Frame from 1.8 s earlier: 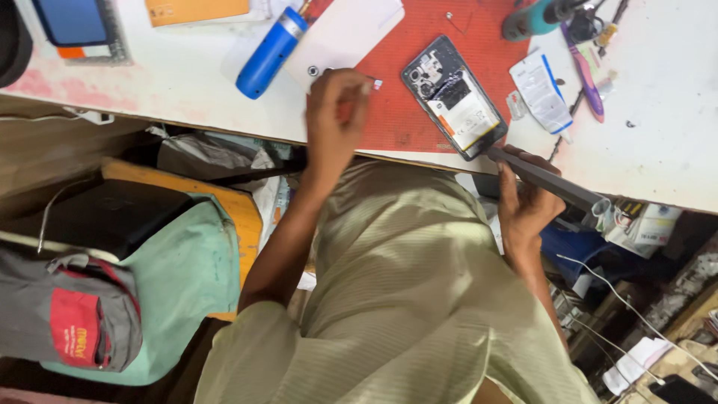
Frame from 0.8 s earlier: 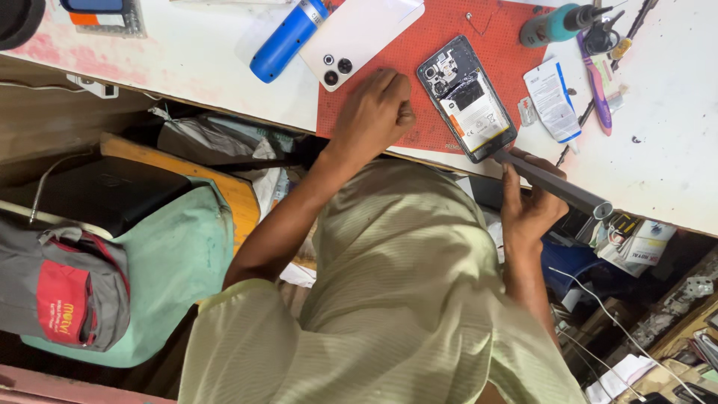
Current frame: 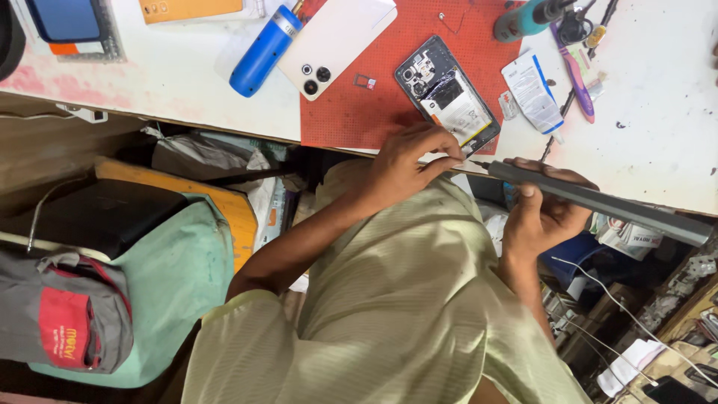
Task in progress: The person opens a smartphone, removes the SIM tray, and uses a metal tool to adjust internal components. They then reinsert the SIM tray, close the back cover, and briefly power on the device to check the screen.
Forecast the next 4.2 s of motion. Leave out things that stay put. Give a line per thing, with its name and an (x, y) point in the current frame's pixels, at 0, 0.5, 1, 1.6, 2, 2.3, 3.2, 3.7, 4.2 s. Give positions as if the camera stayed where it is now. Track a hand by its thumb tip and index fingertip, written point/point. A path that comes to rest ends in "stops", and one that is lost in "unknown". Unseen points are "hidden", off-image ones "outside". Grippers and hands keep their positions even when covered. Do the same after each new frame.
grey electric pen screwdriver: (595, 201) (588, 198) (586, 195) (590, 164) (575, 163) (571, 164) (564, 154) (562, 151) (559, 143)
left hand: (458, 162)/(452, 152) (459, 162)/(452, 153) (461, 160)/(455, 155) (485, 132)/(500, 118) (474, 130)/(506, 116) (477, 129)/(503, 120) (470, 119)/(494, 103) (423, 127)/(429, 90) (445, 148)/(479, 95)
right hand: (530, 176)/(556, 176) (522, 175)/(546, 174) (521, 173)/(547, 172) (535, 144)/(561, 139) (526, 145)/(550, 138) (523, 147)/(546, 140) (518, 137)/(540, 130) (515, 136)/(535, 128) (514, 130)/(529, 121)

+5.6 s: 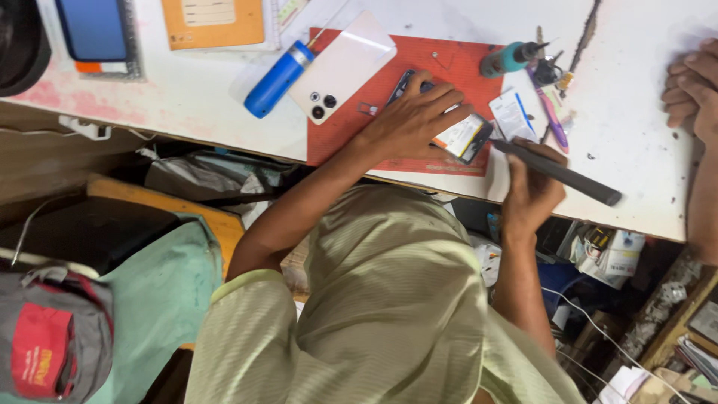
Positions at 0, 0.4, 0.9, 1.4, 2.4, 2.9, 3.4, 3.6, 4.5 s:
grey electric pen screwdriver: (555, 171) (583, 180) (581, 185) (593, 197) (573, 237) (565, 213) (545, 184) (529, 186) (525, 185)
left hand: (447, 159)/(470, 110) (352, 106)/(350, 98) (369, 106)/(367, 105) (412, 141)/(406, 136) (448, 188)/(445, 181) (454, 186)/(451, 183) (451, 156)/(457, 159) (448, 159)/(453, 162) (439, 150)/(453, 142)
right hand: (513, 153)/(532, 144) (542, 166)/(558, 163) (536, 171)/(554, 166) (552, 190)/(562, 181) (514, 219)/(534, 213) (507, 197)/(526, 193) (498, 170)/(517, 161) (488, 174)/(506, 163) (486, 173)/(501, 164)

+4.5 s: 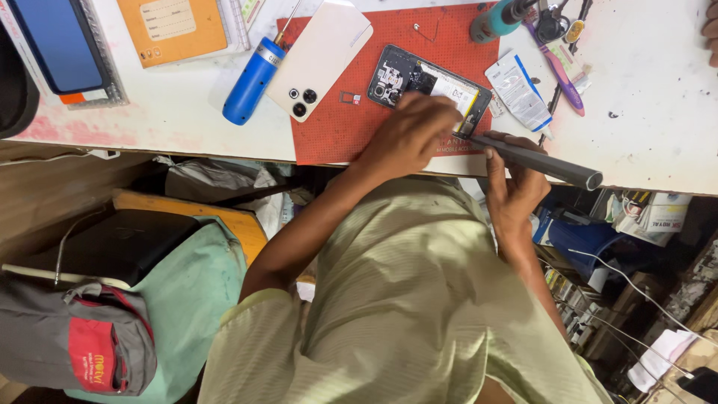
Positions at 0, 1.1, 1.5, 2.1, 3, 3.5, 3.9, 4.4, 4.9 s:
smartphone with exposed battery: (430, 89) (430, 89) (430, 89) (430, 89) (430, 89) (418, 82) (419, 89) (425, 95) (425, 142)
grey electric pen screwdriver: (533, 159) (528, 156) (527, 151) (519, 152) (511, 90) stops
left hand: (437, 130)/(450, 121) (342, 103)/(341, 86) (353, 104)/(351, 97) (354, 100)/(349, 94) (366, 93)/(359, 88) (362, 112)/(357, 110) (344, 111)/(339, 109) (363, 121)/(357, 110) (389, 118)/(376, 77)
right hand: (491, 149)/(507, 138) (488, 147)/(503, 135) (487, 144)/(503, 131) (485, 143)/(498, 128) (493, 124)/(508, 109) (410, 99)/(411, 91) (419, 111)/(425, 75) (432, 132)/(450, 77) (464, 143)/(409, 135)

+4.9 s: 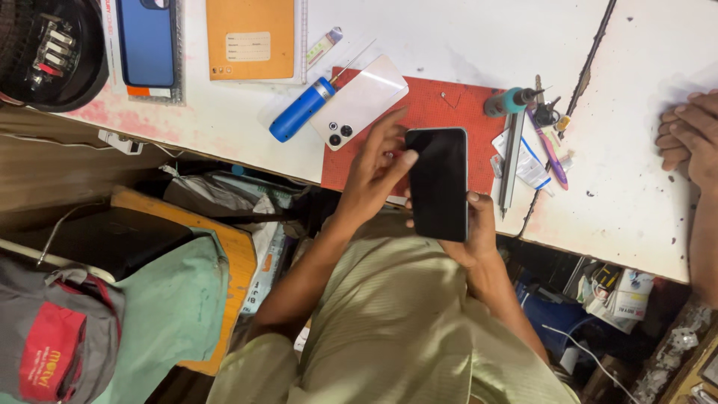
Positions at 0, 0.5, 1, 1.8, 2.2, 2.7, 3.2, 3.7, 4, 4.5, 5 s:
smartphone with exposed battery: (438, 184) (437, 193) (443, 193) (458, 194) (462, 196) (462, 198) (458, 197) (432, 211) (417, 193) (420, 194) (422, 200)
left hand: (414, 156)/(408, 122) (432, 158)/(437, 138) (438, 158)/(443, 136) (438, 263)/(448, 234) (433, 218)/(437, 175) (435, 193)/(435, 136) (409, 167)/(427, 132) (386, 133)/(461, 172) (384, 113)/(445, 146) (392, 112)/(439, 148) (398, 116)/(433, 160)
right hand: (471, 191)/(421, 179) (472, 196)/(419, 182) (477, 193)/(419, 183) (500, 195)/(442, 183) (504, 196)/(444, 181) (504, 199)/(437, 182) (496, 199)/(430, 185) (467, 205)/(402, 204) (451, 229)/(418, 196) (442, 257)/(427, 191) (422, 261)/(425, 195)

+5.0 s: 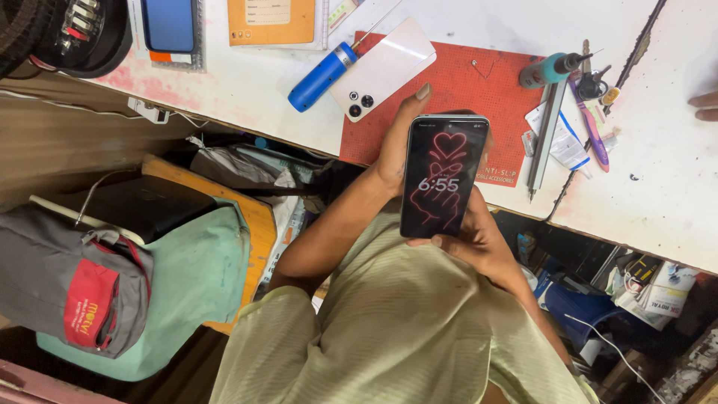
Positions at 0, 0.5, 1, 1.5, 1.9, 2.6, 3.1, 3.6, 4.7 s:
smartphone with exposed battery: (442, 177) (443, 183) (443, 184) (426, 150) (431, 144) (461, 192) (458, 189) stops
left hand: (422, 86)/(457, 135) (423, 97)/(472, 132) (423, 93)/(474, 129) (403, 134)/(451, 101) (378, 113)/(465, 103) (451, 178)/(470, 159) (448, 159)/(469, 156) (432, 150)/(462, 151) (449, 180)/(461, 165)
right hand: (439, 241)/(447, 172) (434, 240)/(443, 176) (442, 241)/(446, 178) (430, 242)/(438, 195) (451, 220)/(460, 199) (487, 166)/(506, 153) (493, 169)/(508, 160) (480, 189)/(485, 169) (495, 186)/(526, 163)

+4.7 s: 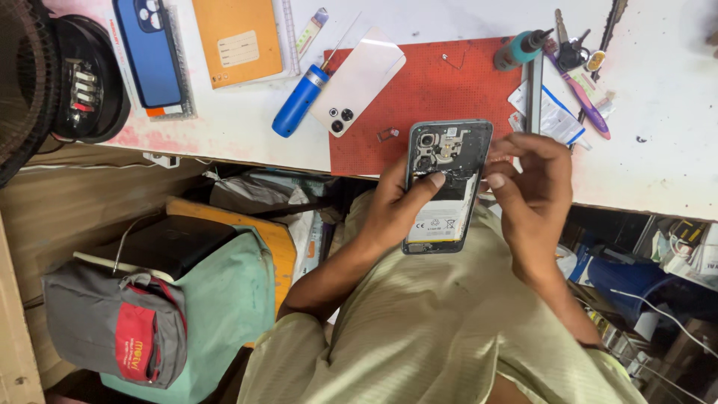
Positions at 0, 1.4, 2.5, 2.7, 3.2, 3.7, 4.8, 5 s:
smartphone with exposed battery: (444, 186) (454, 201) (475, 131) (470, 121) (459, 120) (450, 122) stops
white phone back cover: (359, 83) (359, 83) (359, 83) (359, 83) (361, 75) (365, 75) (340, 59) (369, 75)
left hand: (438, 179)/(448, 161) (451, 202)/(458, 178) (392, 137)/(384, 123) (402, 135)/(394, 128) (372, 118)/(358, 100) (370, 118)/(345, 79) (320, 80)/(323, 73) (336, 84)/(343, 80)
right hand: (484, 177)/(511, 149) (477, 192)/(500, 164) (493, 156)/(500, 121) (487, 144)/(491, 109) (478, 140)/(484, 104) (475, 139)/(481, 111) (483, 132)/(484, 114) (467, 125)/(471, 102)

